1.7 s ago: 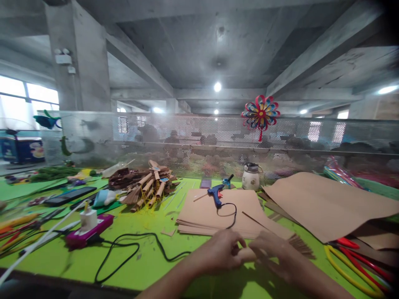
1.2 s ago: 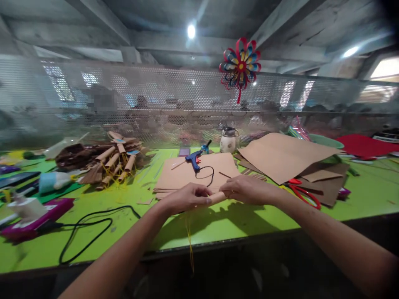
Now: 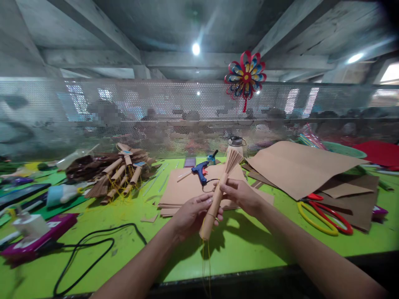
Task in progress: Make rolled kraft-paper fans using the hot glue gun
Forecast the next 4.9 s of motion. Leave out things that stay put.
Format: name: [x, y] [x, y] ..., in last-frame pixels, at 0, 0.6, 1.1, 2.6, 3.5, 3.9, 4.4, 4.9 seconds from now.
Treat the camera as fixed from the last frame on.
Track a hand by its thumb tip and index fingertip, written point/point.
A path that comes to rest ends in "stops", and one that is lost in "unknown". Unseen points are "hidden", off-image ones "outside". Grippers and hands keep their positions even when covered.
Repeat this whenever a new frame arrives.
rolled kraft-paper fan with yellow string: [219, 194] [213, 192] [210, 188] [184, 181] [194, 186] stops
left hand: [214, 200]/[221, 198] [207, 192]/[219, 197] [214, 195]/[214, 190] [187, 178]/[187, 180] [197, 182]/[199, 183] [195, 181]/[198, 184] [195, 183]/[202, 187] [201, 186]/[201, 188]
right hand: [220, 186]/[215, 187] [215, 186]/[208, 189] [222, 183]/[215, 184] [197, 226]/[206, 231] [197, 219]/[200, 230] [198, 217]/[200, 231] stops

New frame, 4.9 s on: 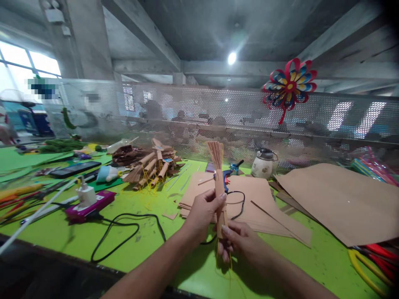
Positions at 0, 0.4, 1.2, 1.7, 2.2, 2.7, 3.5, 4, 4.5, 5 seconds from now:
rolled kraft-paper fan with yellow string: [220, 196] [220, 196] [223, 193] [221, 190] stops
right hand: [222, 227]/[218, 240] [219, 231]/[226, 236] [218, 231]/[232, 234] [224, 231]/[234, 235] [221, 231]/[225, 236] [221, 230]/[226, 234] [222, 223]/[227, 236] [230, 227]/[221, 236] [229, 225]/[217, 238] [234, 228]/[216, 246]

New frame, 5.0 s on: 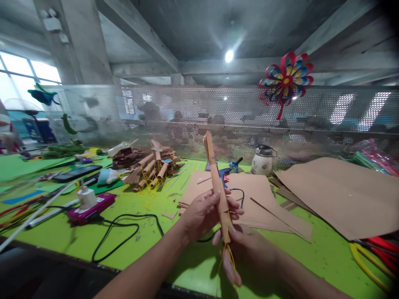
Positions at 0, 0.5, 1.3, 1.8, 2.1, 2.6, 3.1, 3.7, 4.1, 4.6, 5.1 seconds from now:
rolled kraft-paper fan with yellow string: [218, 187] [217, 186] [218, 186] [209, 185] [206, 185] [197, 179] [202, 183] [205, 186] [202, 181] [218, 163] [213, 166]
left hand: [221, 194]/[229, 195] [222, 192]/[224, 193] [218, 188]/[221, 189] [213, 190]/[212, 184] [212, 188]/[212, 184] [208, 183]/[202, 181] [208, 185]/[209, 179] [210, 185]/[215, 181] [209, 182]/[210, 178] [235, 171]/[228, 167] [223, 169]/[221, 170]
right hand: [230, 225]/[213, 244] [222, 227]/[221, 238] [223, 230]/[218, 237] [214, 243]/[215, 239] [226, 225]/[227, 217] [218, 221]/[217, 215] [238, 200]/[239, 213] [219, 222]/[216, 208] [218, 226]/[211, 221] [235, 212]/[235, 199] [233, 209]/[237, 190]

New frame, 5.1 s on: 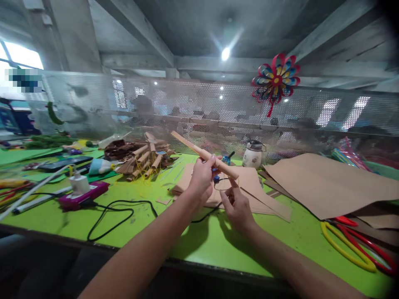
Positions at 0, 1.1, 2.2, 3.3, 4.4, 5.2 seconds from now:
rolled kraft-paper fan with yellow string: [206, 155] [209, 164] [203, 164] [207, 167] [214, 159] [217, 160]
left hand: [214, 157]/[212, 158] [215, 165]/[215, 165] [210, 166]/[210, 165] [213, 168]/[212, 168] [214, 161]/[219, 156] [218, 162]/[223, 161]
right hand: [222, 194]/[227, 178] [218, 192]/[218, 199] [221, 204]/[220, 211] [240, 184]/[234, 193] [223, 193]/[217, 195] [237, 178]/[232, 188]

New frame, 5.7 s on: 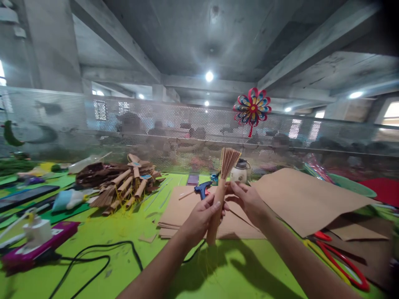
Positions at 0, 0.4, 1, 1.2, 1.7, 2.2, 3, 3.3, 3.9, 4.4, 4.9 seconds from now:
rolled kraft-paper fan with yellow string: [220, 195] [225, 206] [217, 219] [216, 219] [214, 221] [214, 225] [202, 207] [192, 188] [187, 193] [196, 195] [192, 195]
left hand: [223, 203]/[227, 197] [229, 212]/[232, 216] [222, 225]/[223, 228] [220, 226]/[222, 227] [218, 229]/[222, 225] [217, 227]/[223, 224] [207, 211]/[211, 205] [197, 189]/[199, 187] [193, 191]/[193, 191] [201, 197]/[202, 197] [198, 196]/[198, 200]
right hand: [232, 183]/[224, 187] [227, 175]/[221, 181] [232, 186]/[232, 198] [237, 185]/[236, 189] [241, 178]/[240, 181] [236, 183]/[235, 188] [218, 221]/[213, 219] [202, 242]/[197, 248] [200, 257]/[207, 275] [215, 236]/[210, 223] [195, 251]/[192, 265]

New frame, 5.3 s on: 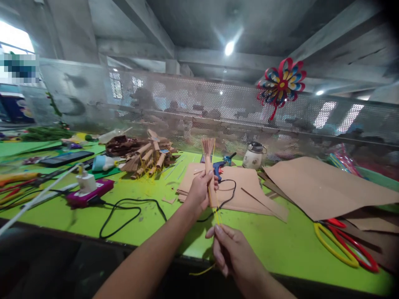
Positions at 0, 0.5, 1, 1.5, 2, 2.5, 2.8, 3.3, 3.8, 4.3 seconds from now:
rolled kraft-paper fan with yellow string: [210, 174] [214, 176] [218, 176] [214, 176] [216, 178] [219, 182] [217, 180] [217, 180] [221, 181] [233, 191]
left hand: [216, 172]/[215, 174] [217, 176]/[219, 175] [223, 178]/[223, 178] [219, 175]/[219, 177] [222, 177]/[221, 177] [224, 179]/[223, 180] [223, 178]/[222, 177] [222, 179]/[222, 177] [227, 181]/[225, 180] [236, 197]/[241, 193]
right hand: [216, 224]/[208, 239] [214, 285]/outside [239, 225]/[233, 231] [221, 186]/[217, 196] [214, 213]/[215, 221] [212, 229]/[214, 227] [213, 233]/[214, 230] [213, 239]/[218, 233] [229, 219]/[222, 212] [237, 184]/[235, 192]

